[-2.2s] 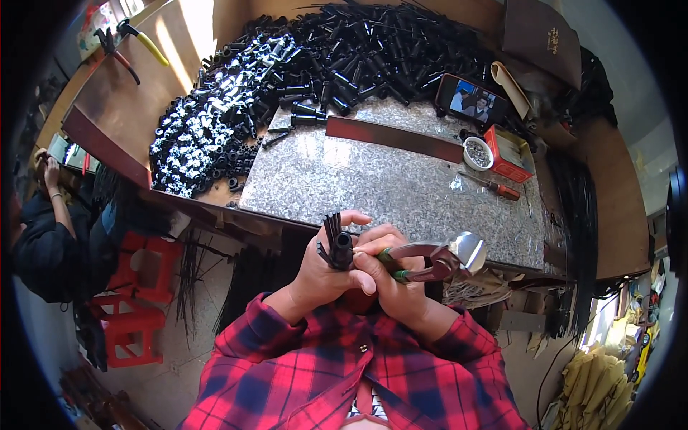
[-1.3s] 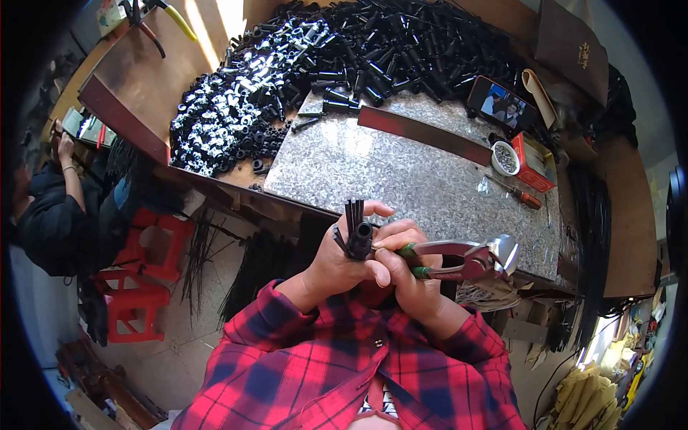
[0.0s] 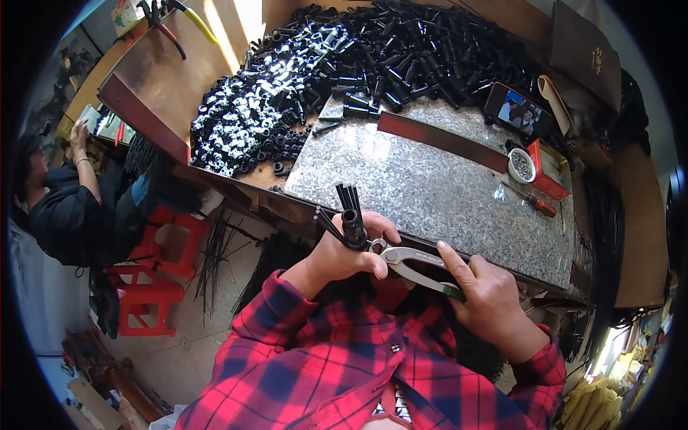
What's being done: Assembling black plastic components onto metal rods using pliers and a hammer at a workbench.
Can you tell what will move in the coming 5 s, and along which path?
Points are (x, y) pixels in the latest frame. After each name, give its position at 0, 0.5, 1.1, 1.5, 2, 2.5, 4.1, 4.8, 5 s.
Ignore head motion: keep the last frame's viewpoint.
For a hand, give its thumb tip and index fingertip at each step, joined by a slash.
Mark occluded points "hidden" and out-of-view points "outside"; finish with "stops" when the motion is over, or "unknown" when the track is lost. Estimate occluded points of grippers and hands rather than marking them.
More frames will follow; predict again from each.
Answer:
green-handled pliers: (417, 269) (419, 267) (422, 268) (432, 274) (468, 247) (540, 241) stops
bundle of black rods with plastic runner: (349, 223) (351, 226) (362, 224) (359, 230) (329, 199) (321, 240) (532, 250) (444, 212) (438, 222)
left hand: (381, 283)/(395, 239) (382, 283)/(395, 238) (405, 279)/(397, 232) (400, 284)/(396, 242) (375, 225)/(373, 208) (161, 123)/(189, 162) (519, 274)/(514, 256) (274, 152)/(271, 141) (271, 145)/(269, 136)
right hand: (454, 295)/(444, 245) (455, 287)/(453, 236) (453, 296)/(449, 244) (466, 297)/(453, 259) (448, 280)/(451, 230) (375, 339)/(362, 305) (478, 288)/(483, 244) (460, 182)/(461, 178) (460, 183)/(460, 176)

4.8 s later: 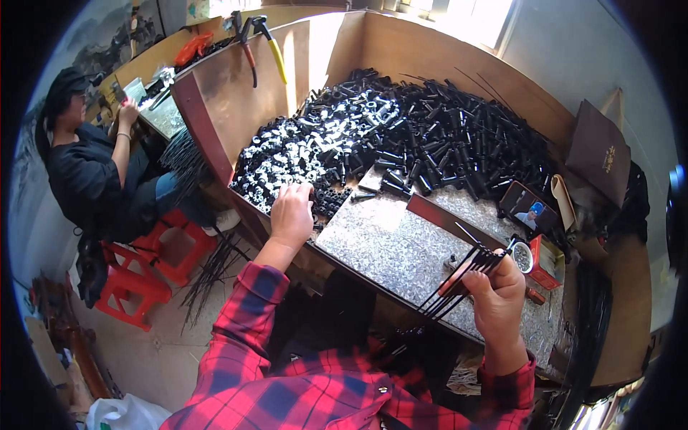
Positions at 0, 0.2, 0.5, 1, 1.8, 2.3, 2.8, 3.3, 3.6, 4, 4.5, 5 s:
bundle of black rods with plastic runner: (451, 290) (445, 297) (448, 296) (436, 313) (441, 315) (446, 316) (444, 319) (449, 323) (452, 327) (443, 339) (453, 317) (429, 310)
small black plastic cap: hidden hidden (361, 188) (449, 236) (458, 248) (456, 255) (458, 263) (463, 282) (456, 281) (450, 311) (461, 251) (430, 262)
left hand: (309, 202)/(309, 192) (308, 195)/(310, 187) (351, 188)/(354, 177) (435, 249)/(455, 218) (433, 271)/(468, 234) (443, 271)/(468, 242) (451, 268)/(472, 253) (451, 285)/(471, 271) (455, 294)/(481, 269) (459, 318)/(481, 305) (469, 284)/(479, 231) (444, 289)/(453, 257)
right hand: (469, 269)/(470, 266) (468, 270)/(469, 264) (450, 284)/(454, 272) (445, 292)/(445, 283) (444, 287)/(444, 281) (448, 290)/(447, 282) (445, 286)/(441, 279) (447, 294)/(439, 292) (448, 296)/(437, 296) (434, 326)/(425, 310) (447, 287)/(465, 282) (423, 288)/(432, 281)

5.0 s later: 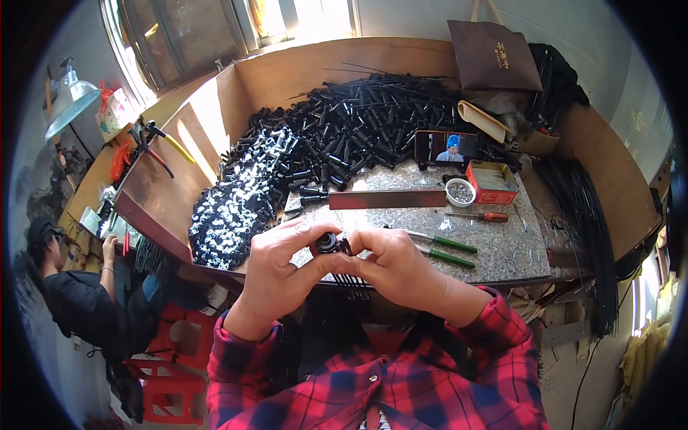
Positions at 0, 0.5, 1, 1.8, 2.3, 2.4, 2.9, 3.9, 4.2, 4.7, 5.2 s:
green-handled pliers: (432, 246) (432, 246) (432, 246) (432, 246) (432, 246) (411, 237) (411, 235) (377, 253) (374, 272) (377, 289) (377, 288)
bundle of black rods with plastic runner: (349, 281) (323, 271) (316, 277) (318, 274) (324, 283) (326, 282) (322, 281) (346, 282) (340, 288) (346, 294) (351, 292)
small black plastic cap: (327, 243) (315, 265) (312, 268) (314, 265) (322, 275) (324, 274) (320, 274) (342, 277) (335, 283) (341, 290) (345, 288)
left hand: (344, 258)/(335, 230) (335, 274)/(329, 254) (332, 262)/(318, 257) (333, 264)/(325, 257) (346, 271)/(332, 267) (348, 272)/(334, 267) (341, 268)/(324, 265) (384, 288)/(361, 260) (372, 308)/(357, 271) (375, 320)/(365, 288) (374, 323)/(370, 287)
right hand: (338, 265)/(349, 257) (328, 278)/(341, 266) (326, 277)/(336, 271) (340, 288)/(340, 279) (406, 264)/(408, 254) (426, 255)/(431, 244) (439, 256)/(447, 247) (430, 248)/(447, 242) (430, 281)/(449, 271) (427, 324)/(427, 292) (430, 313)/(430, 288)

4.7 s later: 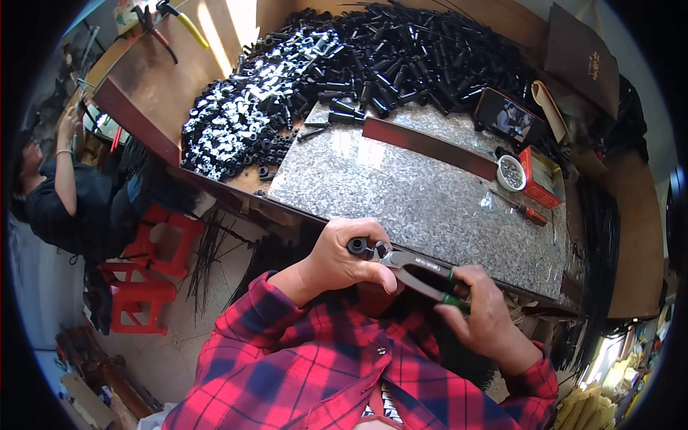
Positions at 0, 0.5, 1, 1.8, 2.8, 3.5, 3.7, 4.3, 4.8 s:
green-handled pliers: (419, 275) (417, 269) (431, 270) (432, 253) (490, 158) (493, 197) (445, 247) (424, 258) (421, 254)
bundle of black rods with plastic runner: (362, 253) (367, 251) (380, 259) (366, 251) (352, 261) (375, 259) (374, 259) (369, 259) (365, 257)
small black plastic cap: (357, 246) (363, 244) (375, 252) (364, 245) (351, 254) (375, 252) (372, 252) (367, 252) (364, 249)
left hand: (391, 300)/(385, 250) (388, 302)/(392, 251) (399, 307)/(405, 249) (400, 293)/(400, 229) (381, 304)/(383, 219) (407, 300)/(398, 210) (409, 293)/(393, 209) (403, 299)/(390, 210) (403, 295)/(388, 208)
right hand: (439, 313)/(454, 278) (446, 300)/(457, 274) (461, 295)/(454, 256) (455, 263)/(467, 258) (509, 175)/(508, 166) (429, 226)/(426, 232) (391, 250)/(395, 247) (374, 269)/(384, 243) (370, 269)/(382, 243)

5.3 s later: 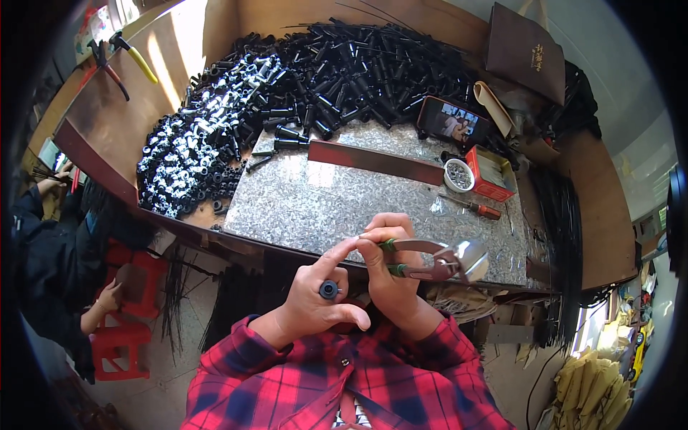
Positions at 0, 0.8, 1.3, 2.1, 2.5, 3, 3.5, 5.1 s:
green-handled pliers: (432, 260) (376, 253) (416, 266) (378, 271) (390, 288) (351, 330) (366, 268) (368, 299)
bundle of black rods with plastic runner: (330, 296) (326, 284) (333, 285) (324, 289) (319, 287) (317, 287) (290, 271) (307, 284)
small black plastic cap: (329, 289) (324, 278) (329, 278) (321, 282) (317, 281) (315, 280) (286, 265) (303, 278)
left hand: (370, 325)/(356, 237) (374, 304)/(344, 258) (375, 315)/(341, 232) (367, 323)/(336, 234) (363, 318)/(334, 235) (359, 306)/(333, 234) (333, 300)/(308, 224) (348, 321)/(339, 251)
right hand: (360, 243)/(368, 238) (360, 258)/(362, 250) (344, 277)/(346, 272) (336, 285)/(336, 273) (330, 307)/(336, 276) (328, 295)/(335, 279) (386, 297)/(384, 256) (414, 315)/(388, 277)

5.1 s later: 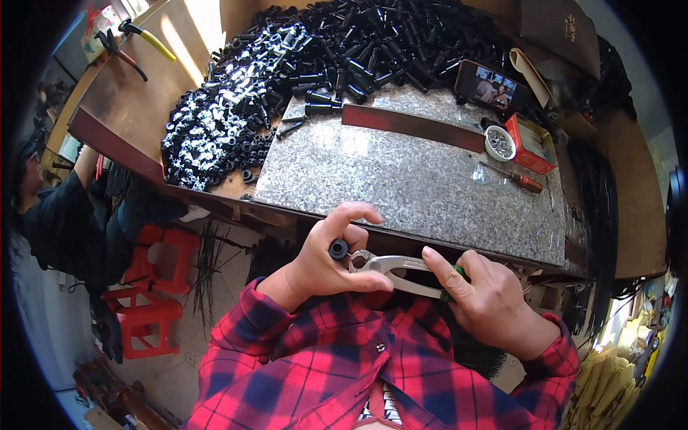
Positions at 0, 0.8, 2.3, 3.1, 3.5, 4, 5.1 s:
green-handled pliers: (406, 273) (443, 193) (437, 184) stops
bundle of black rods with plastic runner: (342, 256) (129, 277) hidden hidden hidden hidden hidden
bunch of loose black rods: hidden hidden hidden (609, 223) (639, 209) (633, 141) (407, 80)
right hand: (453, 292)/(429, 249) (456, 220)/(454, 175) (589, 241)/(600, 239) (608, 226)/(612, 229) (644, 218)/(644, 216) (641, 174)/(643, 177) (481, 172)/(489, 138)

